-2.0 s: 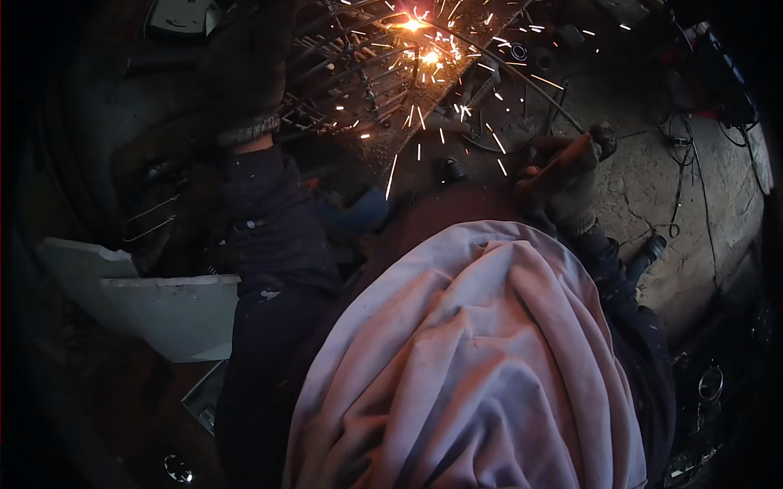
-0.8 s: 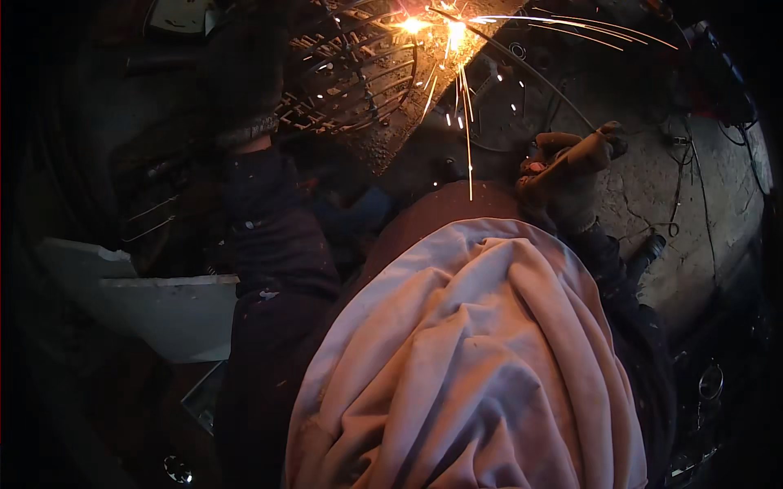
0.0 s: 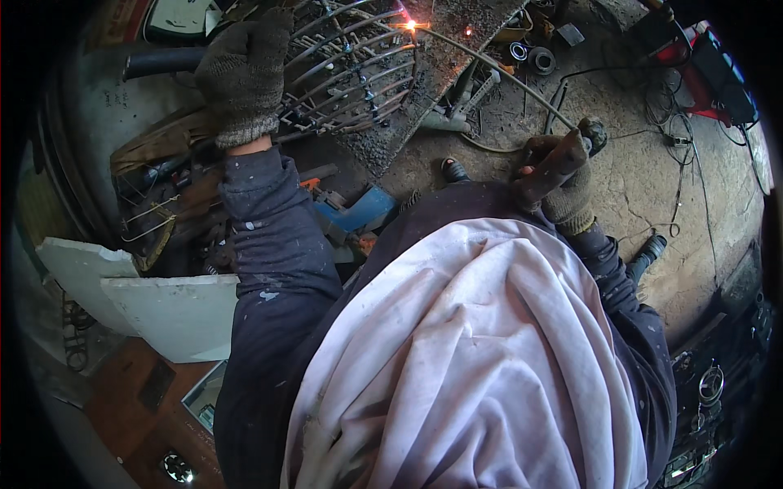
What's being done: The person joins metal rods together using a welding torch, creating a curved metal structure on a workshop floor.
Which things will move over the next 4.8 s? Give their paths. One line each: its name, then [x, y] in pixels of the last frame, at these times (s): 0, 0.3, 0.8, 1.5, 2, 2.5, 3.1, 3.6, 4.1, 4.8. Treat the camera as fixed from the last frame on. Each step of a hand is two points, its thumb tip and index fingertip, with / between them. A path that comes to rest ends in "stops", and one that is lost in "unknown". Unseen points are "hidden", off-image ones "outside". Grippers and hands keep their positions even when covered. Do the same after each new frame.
welding electrode holder with rod: [560, 160] [559, 159] [581, 161] [567, 162] [574, 159] [581, 157] [574, 162] [592, 160] [583, 159] [601, 162]
curved metal rod basket: [345, 66] [348, 65] [346, 66] [352, 63] [353, 63] [354, 64] [359, 62] [360, 61] [370, 55] [368, 58]
left hand: [280, 20]/[268, 25] [282, 22]/[272, 20] [280, 27]/[275, 23] [285, 15]/[272, 23] [283, 15]/[272, 20] [285, 18]/[278, 21] [298, 12]/[278, 17] [297, 7]/[279, 18] [304, 2]/[289, 11] [288, 18]/[267, 16]
right hand: [529, 163]/[534, 142] [526, 168]/[535, 137] [533, 169]/[542, 142] [531, 172]/[539, 141] [530, 174]/[543, 137] [538, 171]/[548, 141] [538, 175]/[549, 141] [547, 171]/[558, 142] [549, 172]/[556, 141] [555, 171]/[561, 144]

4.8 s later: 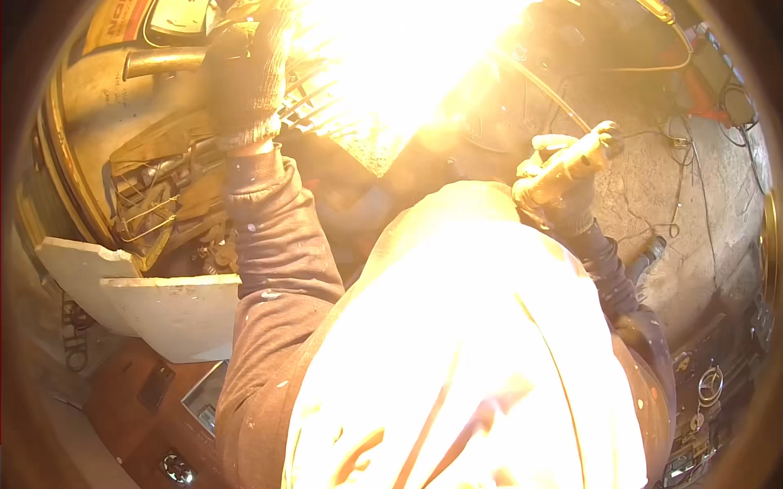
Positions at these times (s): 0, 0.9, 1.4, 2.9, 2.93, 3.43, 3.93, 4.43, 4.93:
welding electrode holder with rod: [576, 158] [565, 155] [587, 159] [573, 162] [573, 162] [571, 160] [576, 163] [562, 172] [589, 145]
curved metal rod basket: [345, 68] [352, 65] [348, 66] [356, 66] [356, 67] [354, 68] [363, 65] stops
left hand: [270, 34]/[251, 33] [284, 17]/[271, 26] [276, 23]/[268, 25] [288, 16]/[279, 20] stops
right hand: [528, 169]/[536, 142] [531, 172]/[537, 139] [536, 169]/[545, 142] [537, 177]/[544, 146] [536, 177]/[543, 146] [537, 174]/[548, 143] [540, 173]/[546, 145] [544, 169]/[556, 139] [550, 165]/[550, 141]

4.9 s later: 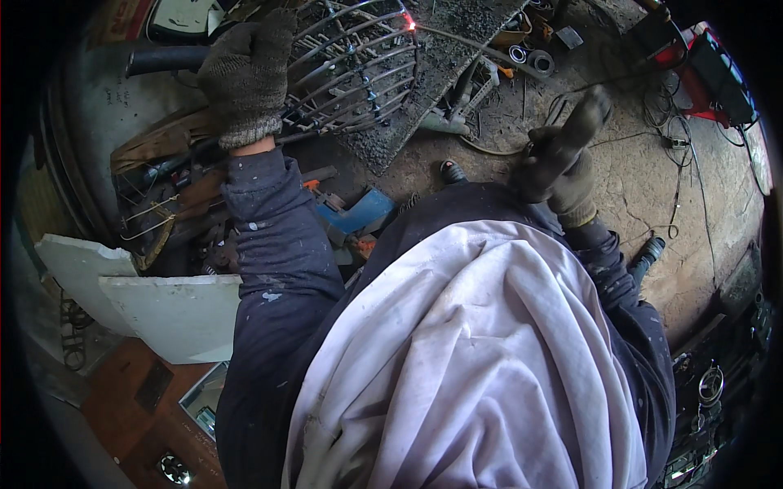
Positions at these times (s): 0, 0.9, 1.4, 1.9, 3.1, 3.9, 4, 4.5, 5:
welding electrode holder with rod: [571, 138] [593, 148] [563, 152] [556, 144] [569, 138] [558, 135] [559, 135] [563, 135] [554, 135]
left hand: [279, 21]/[271, 25] [275, 13]/[273, 17] [267, 14]/[262, 22] [264, 16]/[265, 19] [267, 8]/[261, 11] [262, 18]/[254, 10] [259, 31]/[257, 9] [270, 11]/[265, 12] [269, 22]/[264, 4]
right hand: [532, 158]/[533, 136] [546, 159]/[557, 132] [533, 153]/[536, 130] [524, 149]/[530, 126] [531, 153]/[539, 124] [525, 152]/[535, 120] [521, 151]/[532, 122] stops

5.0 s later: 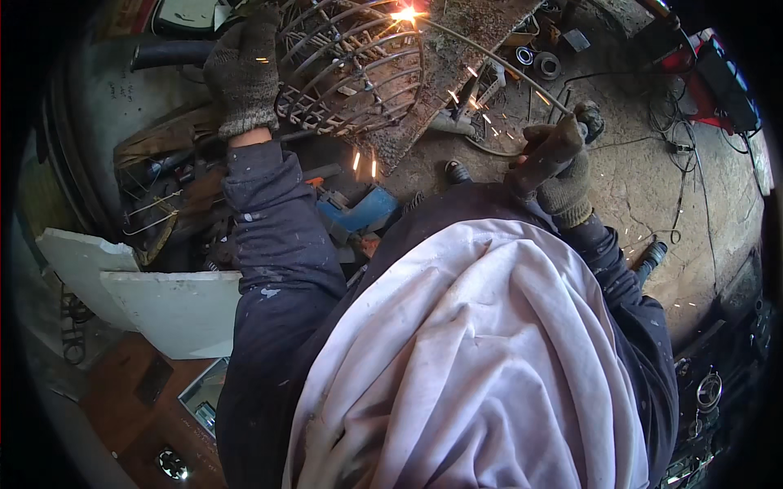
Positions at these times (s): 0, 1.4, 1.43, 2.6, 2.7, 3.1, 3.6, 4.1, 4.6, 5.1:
welding electrode holder with rod: [558, 147] [559, 149] [559, 150] [540, 145] [540, 146] [550, 143] [539, 146] [528, 145] [539, 145] [538, 142]
curved metal rod basket: [349, 65] hidden hidden [339, 74] stops
left hand: [272, 26]/[266, 7] [255, 32]/[256, 15] [255, 31]/[256, 15] [260, 34]/[262, 30] [259, 34]/[259, 29] [258, 37]/[256, 24] [260, 37]/[262, 32] [257, 42]/[261, 39] [256, 41]/[255, 37] [260, 32]/[261, 35]
right hand: [523, 158]/[531, 130] [516, 170]/[531, 140] [519, 166]/[531, 137] [507, 167]/[517, 135] [511, 158]/[519, 132] [509, 161]/[519, 133] [502, 162]/[514, 132] [516, 163]/[504, 141] [502, 161]/[512, 133] [503, 159]/[513, 132]

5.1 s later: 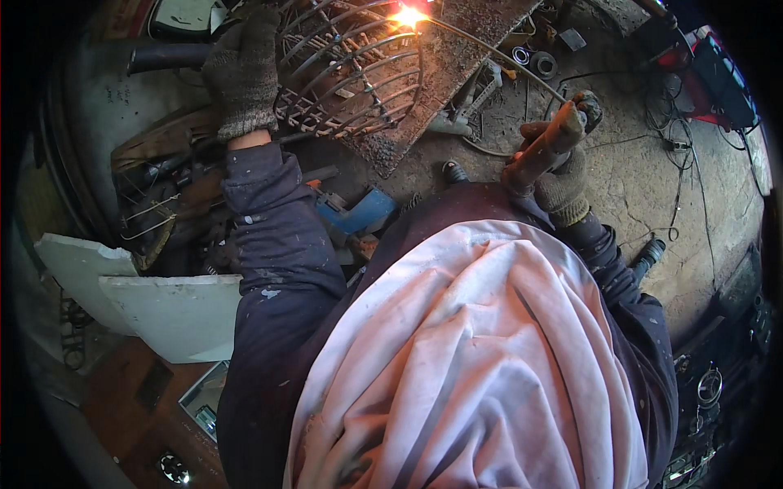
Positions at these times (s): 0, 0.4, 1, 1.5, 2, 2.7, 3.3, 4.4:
welding electrode holder with rod: [554, 139] [554, 139] [564, 143] [563, 142] [583, 143] [581, 145] [572, 142] [569, 142]
right hand: [519, 156]/[529, 129] [525, 153]/[534, 128] [528, 161]/[539, 134] [529, 164]/[539, 131] [542, 155]/[549, 127] [543, 164]/[552, 136] [544, 156]/[552, 131] [538, 165]/[551, 137]

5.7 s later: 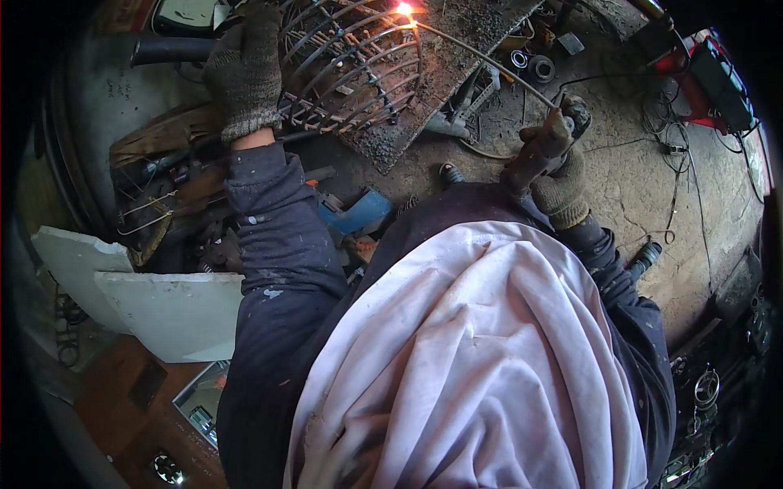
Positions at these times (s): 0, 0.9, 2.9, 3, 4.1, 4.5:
welding electrode holder with rod: [548, 142] [561, 126] [552, 134] [552, 134] [557, 136] [549, 136]

